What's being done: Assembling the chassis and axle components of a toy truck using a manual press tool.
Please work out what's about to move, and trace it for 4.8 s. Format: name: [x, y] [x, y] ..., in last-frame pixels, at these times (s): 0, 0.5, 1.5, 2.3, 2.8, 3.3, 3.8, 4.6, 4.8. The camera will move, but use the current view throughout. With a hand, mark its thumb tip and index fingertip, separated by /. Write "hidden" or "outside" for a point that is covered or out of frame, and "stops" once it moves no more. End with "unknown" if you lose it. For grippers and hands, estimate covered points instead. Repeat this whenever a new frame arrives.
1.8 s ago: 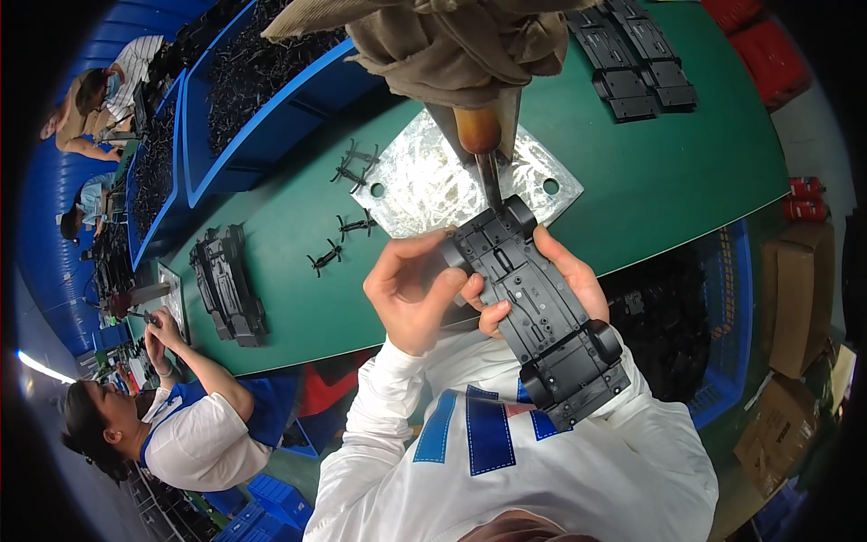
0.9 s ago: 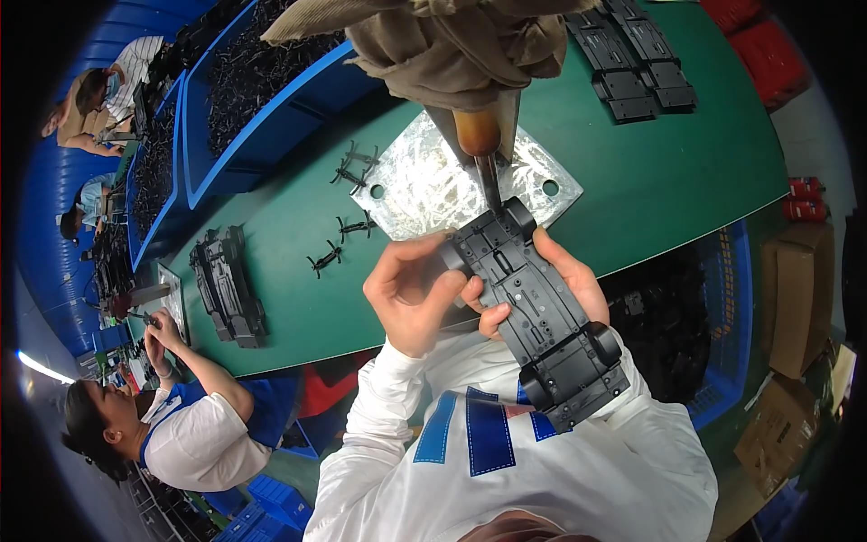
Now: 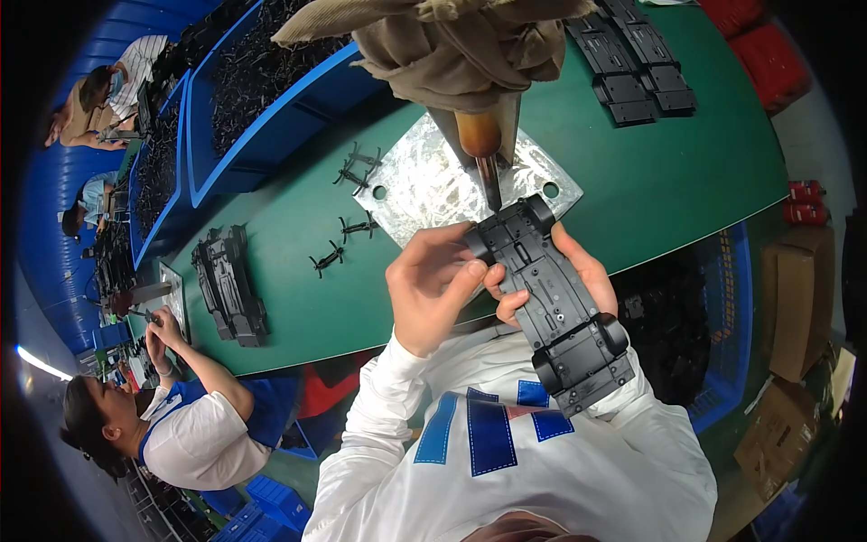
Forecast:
left hand: [479, 265]/[464, 228] [491, 254]/[474, 220] stops
right hand: [558, 222]/[502, 230] [574, 217]/[513, 225] stops

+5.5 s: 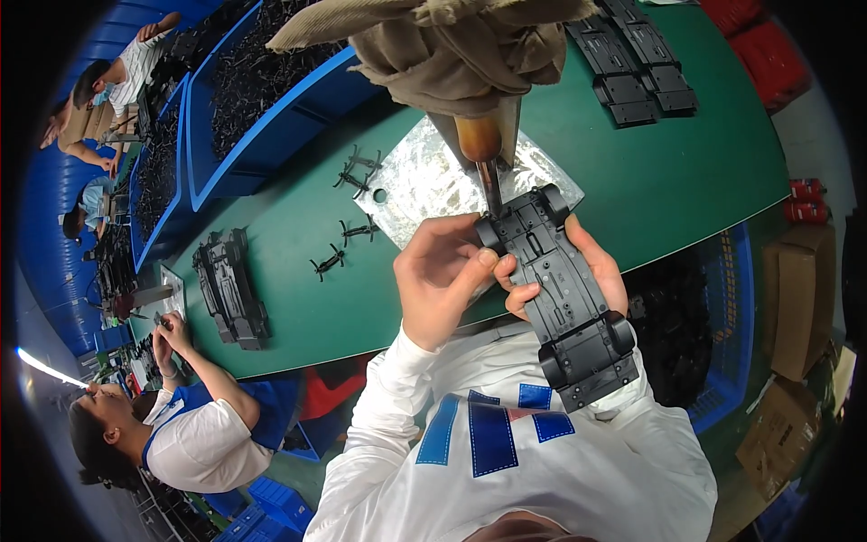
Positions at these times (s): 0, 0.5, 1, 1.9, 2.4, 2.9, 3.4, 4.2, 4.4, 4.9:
black plastic toy truck chassis: [559, 294] [549, 284] [543, 269] stops
left hand: [491, 255]/[473, 218] [478, 246]/[467, 213] [469, 227]/[459, 195] [466, 225]/[455, 184] [467, 216]/[456, 184] [466, 217]/[455, 183] [466, 217]/[455, 183] [465, 217]/[452, 184] [465, 225]/[452, 183] [466, 225]/[453, 183]
right hand: [570, 216]/[513, 219] [558, 208]/[510, 211] [554, 195]/[505, 194] unknown

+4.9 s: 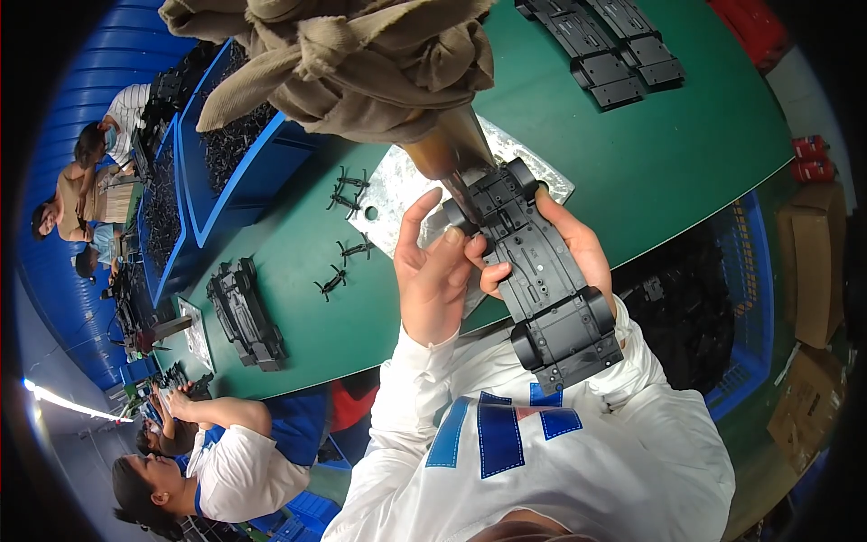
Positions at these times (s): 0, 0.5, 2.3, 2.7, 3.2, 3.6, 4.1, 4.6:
black plastic toy truck chassis: [536, 270] [537, 271] [526, 354] [511, 358] [506, 353] [515, 337] [508, 305] [495, 283]
left hand: [453, 235]/[439, 193] [455, 237]/[439, 196] [451, 348]/[449, 290] [442, 347]/[440, 290] [442, 344]/[438, 288] [446, 302]/[451, 264] [437, 249]/[450, 223] [421, 231]/[435, 202]
right hand: [540, 189]/[486, 195] [540, 191]/[489, 197] [543, 290]/[475, 308] [534, 308]/[485, 292] [528, 310]/[504, 307] [528, 284]/[503, 292] [522, 239]/[491, 249] [512, 222]/[482, 230]

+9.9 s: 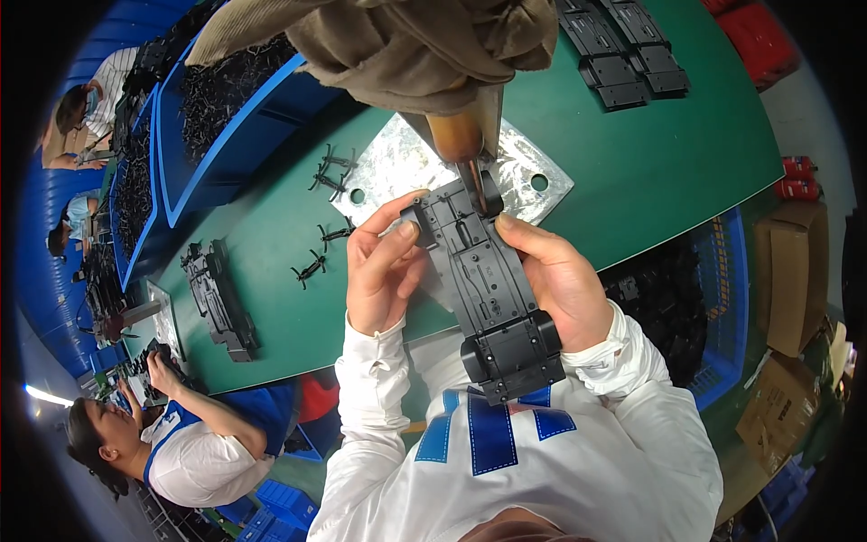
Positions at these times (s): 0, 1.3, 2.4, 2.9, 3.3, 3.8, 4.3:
black plastic toy truck chassis: [486, 286] [494, 302] [471, 523] [463, 540] stops
left hand: [410, 225]/[424, 194] [419, 239]/[432, 211] outside/[405, 534] outside stops
right hand: [506, 221]/[475, 230] [511, 232]/[477, 242] [525, 510]/[496, 513] [521, 524]/[488, 531] [523, 527]/[489, 539] [520, 526]/[486, 533] [521, 524]/[487, 531]

